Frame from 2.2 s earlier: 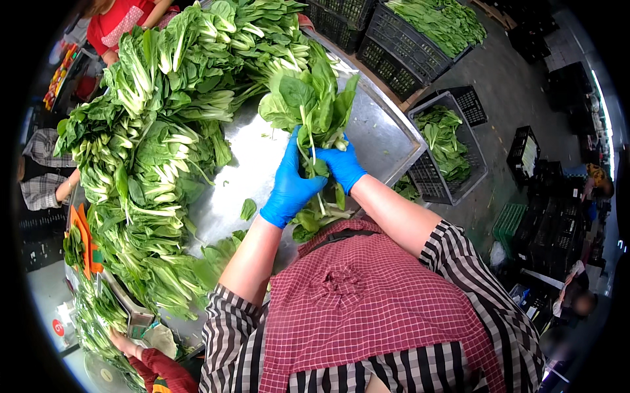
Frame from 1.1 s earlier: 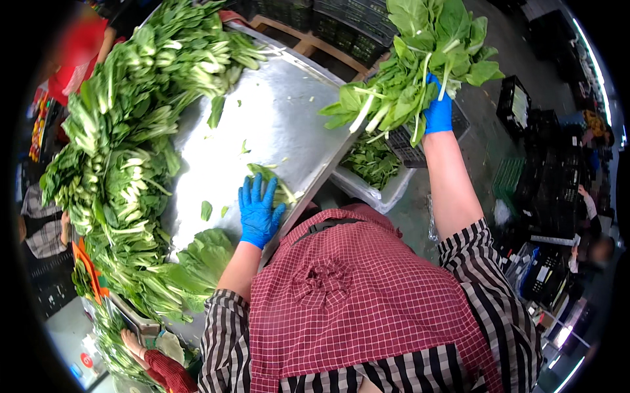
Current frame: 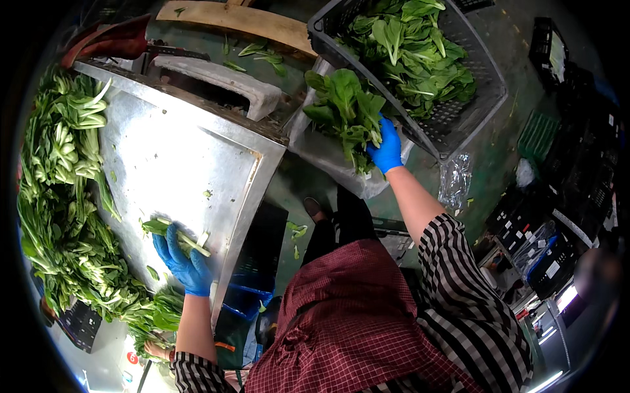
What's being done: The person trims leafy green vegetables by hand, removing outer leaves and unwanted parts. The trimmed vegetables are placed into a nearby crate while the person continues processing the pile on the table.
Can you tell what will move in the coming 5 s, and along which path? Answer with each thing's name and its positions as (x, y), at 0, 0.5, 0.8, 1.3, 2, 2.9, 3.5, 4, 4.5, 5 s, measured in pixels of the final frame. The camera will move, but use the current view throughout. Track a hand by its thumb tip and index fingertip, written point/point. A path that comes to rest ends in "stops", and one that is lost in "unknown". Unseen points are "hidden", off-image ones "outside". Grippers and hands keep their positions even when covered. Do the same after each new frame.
bunch of loose green leaves: (346, 110) (347, 120) (355, 151) (355, 151) (355, 151) hidden hidden hidden hidden hidden
leaf and stalk scraps: (175, 234) (176, 233) (187, 228) (174, 202) (179, 203) (207, 201) stops
broad-leaved bok choy: hidden hidden hidden hidden hidden (77, 145) (84, 162) (92, 193) (86, 184) (89, 233)
left hand: (195, 249)/(169, 227) (195, 247)/(170, 225) (203, 243)/(182, 220) (184, 217)/(163, 203) (173, 239)/(145, 227) (86, 164)/(94, 157) (102, 182)/(106, 170) (120, 217)/(125, 206) (112, 209)/(118, 197) (120, 265)/(121, 243)
right hand: (366, 141)/(375, 114) (366, 129)/(379, 109) (364, 125)/(366, 117) (231, 187)/(218, 175) (231, 197)/(218, 183) (76, 132)/(80, 100) (94, 160)/(90, 139) (125, 220)/(123, 198) (117, 204)/(123, 189) (111, 206)/(111, 187)

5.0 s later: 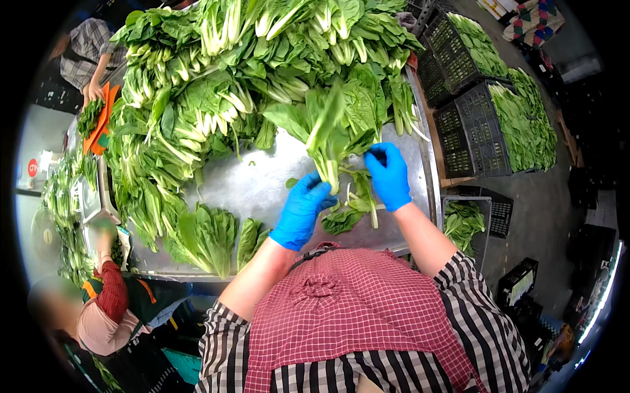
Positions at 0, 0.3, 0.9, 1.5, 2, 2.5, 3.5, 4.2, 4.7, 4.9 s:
broad-leaved bok choy: (323, 133) (314, 146) (305, 178) (298, 180) (287, 209) (295, 182) (287, 186) (267, 191) (280, 192) (268, 187)
small bok choy: (308, 129) (308, 129) (308, 129) (308, 129) (308, 129) (308, 129) (308, 129) (288, 146) (289, 173) (289, 171)
left hand: (327, 183)/(329, 173) (331, 194)/(329, 185) (317, 194)/(322, 186) (324, 211)/(326, 200) (333, 233)/(333, 220) (325, 200)/(322, 190) (310, 197)/(310, 186) (291, 195)/(292, 185) (302, 195)/(304, 184) (302, 196)/(299, 185)
right hand: (362, 159)/(367, 153) (334, 195)/(340, 185) (343, 218)/(344, 213) (332, 213)/(333, 207) (341, 202)/(340, 204) (380, 172)/(384, 164) (340, 189)/(339, 179) (328, 166)/(329, 166) (324, 200)/(319, 208) (324, 178)/(327, 175)

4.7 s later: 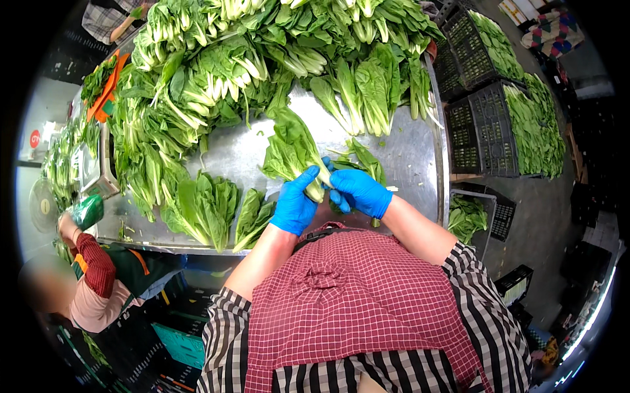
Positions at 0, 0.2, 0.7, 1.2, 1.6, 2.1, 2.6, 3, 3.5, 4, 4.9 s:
broad-leaved bok choy: (287, 165) (276, 159) (261, 161) (268, 164) (267, 157) (279, 155) (282, 152) (281, 152) (289, 149) (268, 151) (261, 162)
small bok choy: (300, 142) (301, 142) (281, 139) (279, 144) (278, 144) (292, 142) (295, 142) (294, 140) hidden hidden hidden
small narrow bok choy: (328, 101) (328, 101) (324, 104) (314, 113) (287, 134) (302, 136) (306, 133) (303, 133) hidden hidden hidden
long pale bok choy: (348, 93) (348, 93) (348, 93) (348, 93) (348, 93) (350, 96) (345, 98) (344, 97) (324, 136) (295, 128) (294, 135)
left hand: (310, 170)/(313, 159) (310, 170)/(307, 160) (293, 169)/(293, 164) (294, 165)/(298, 157) (299, 165)/(305, 164) (310, 167)/(314, 166) (315, 162)/(318, 160) (311, 162)/(311, 158) (317, 167)/(320, 170) (295, 163)/(298, 158) (302, 170)/(313, 167)
right hand: (333, 177)/(327, 185) (334, 155)/(337, 153) (341, 134)/(350, 130) (333, 150)/(331, 154) (344, 143)/(354, 130) (358, 131)/(365, 127) (348, 139)/(356, 135) (340, 132)/(347, 132) (327, 178)/(332, 174) (341, 201)/(340, 189) (314, 197)/(318, 182)

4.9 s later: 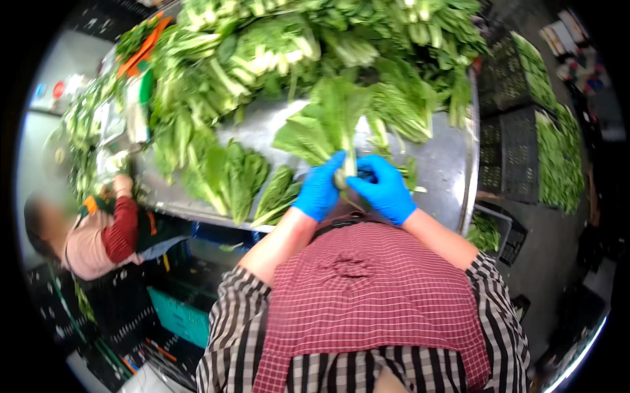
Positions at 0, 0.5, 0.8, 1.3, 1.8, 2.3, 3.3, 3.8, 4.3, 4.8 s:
broad-leaved bok choy: (313, 133) (287, 148) (246, 153) (245, 178) (264, 178) stops
long pale bok choy: (341, 118) (316, 126) (266, 131) (251, 182) hidden hidden hidden hidden hidden hidden
slender bok choy heart: (376, 128) (376, 128) (376, 128) (373, 119) (365, 127) (327, 142) (350, 142) (346, 136) (349, 153) (337, 148)
leafy bok choy: hidden hidden hidden (396, 111) (396, 111) (396, 111) (388, 110) (373, 123) (367, 161) (349, 139)
left hand: (340, 154)/(351, 153) (331, 157)/(336, 152) (282, 161)/(287, 154) (248, 213)/(222, 186) (316, 178)/(312, 158) (342, 152)/(351, 151) (370, 154)/(372, 147) (370, 159)/(372, 148) (380, 187)/(382, 175) (366, 171)/(366, 155)
right hand: (349, 182)/(354, 168) (352, 184)/(359, 181) (365, 192)/(367, 185) (384, 145)/(388, 146) (368, 151)/(370, 155) (390, 158)/(394, 149) (398, 157)/(398, 156) (384, 166)/(376, 173) (384, 166)/(379, 174) (410, 148)/(419, 139)

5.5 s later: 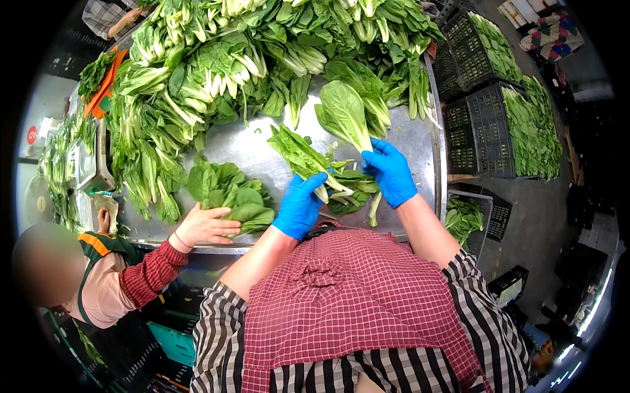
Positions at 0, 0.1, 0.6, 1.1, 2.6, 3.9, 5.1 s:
leafy bok choy: (307, 155) (309, 156) (303, 162) (305, 163) (300, 162) (298, 154) (296, 142)
round-leaved bok choy: (346, 116) (334, 123) (296, 149) (296, 151) (284, 151) (284, 148) (283, 141)
large-leaved bok choy: (362, 88) (362, 88) (362, 88) (362, 88) (362, 88) (360, 88) (302, 127)
left hand: (320, 176)/(320, 163) (322, 176)/(324, 163) (319, 174)/(319, 157) (317, 175)/(319, 161) (315, 177)/(312, 156) (313, 165)/(315, 159) (322, 163)/(321, 151)
right hand: (365, 153)/(367, 143) (354, 163)/(356, 152) (333, 186)/(337, 171) (378, 136)/(388, 130) (362, 146)/(369, 142) (382, 117)/(392, 114) (335, 179)/(340, 171)

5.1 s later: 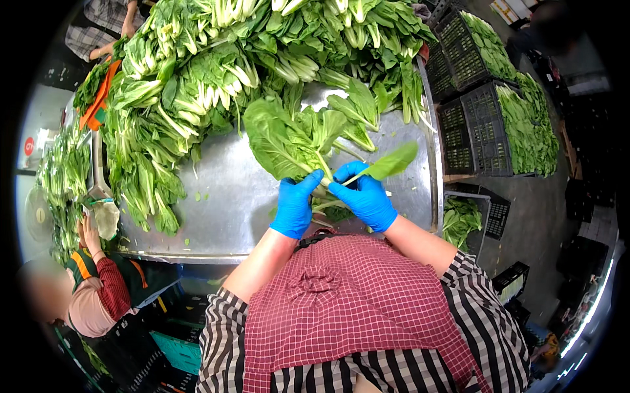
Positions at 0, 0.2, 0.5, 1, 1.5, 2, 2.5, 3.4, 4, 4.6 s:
leafy bok choy: (290, 152) (289, 146) (280, 150) (209, 199) (211, 204) (227, 200) (219, 205) stops
round-leaved bok choy: (278, 152) (277, 147) (272, 149) (209, 199) (211, 204) (227, 200) hidden hidden hidden hidden
large-leaved bok choy: (295, 138) (293, 135) (277, 140) (210, 196) (214, 202) (232, 200) (238, 201) hidden hidden hidden
small bok choy: (360, 106) (360, 106) (360, 106) (360, 106) (376, 105) (359, 114) (292, 165) (219, 201) (242, 198) (242, 198)
thin bok choy sprig: (352, 135) (352, 135) (352, 135) (352, 135) (352, 135) (352, 135) (352, 135) (348, 126) (324, 134) (275, 165)
left hand: (317, 172)/(316, 160) (323, 175)/(320, 162) (306, 170)/(308, 159) (226, 230)/(215, 212) (221, 232)/(193, 212) (228, 220)/(211, 194) (322, 184)/(323, 172) (239, 231)/(224, 222) (256, 208)/(242, 191) (291, 175)/(292, 165)
right hand: (331, 188)/(336, 180) (331, 184)/(335, 176) (332, 192)/(334, 180) (363, 161)/(365, 151) (369, 135)/(377, 135) (364, 151)/(369, 149) (334, 195)/(337, 190) (367, 150)/(376, 145) (345, 174)/(343, 172) (334, 173)/(335, 180)

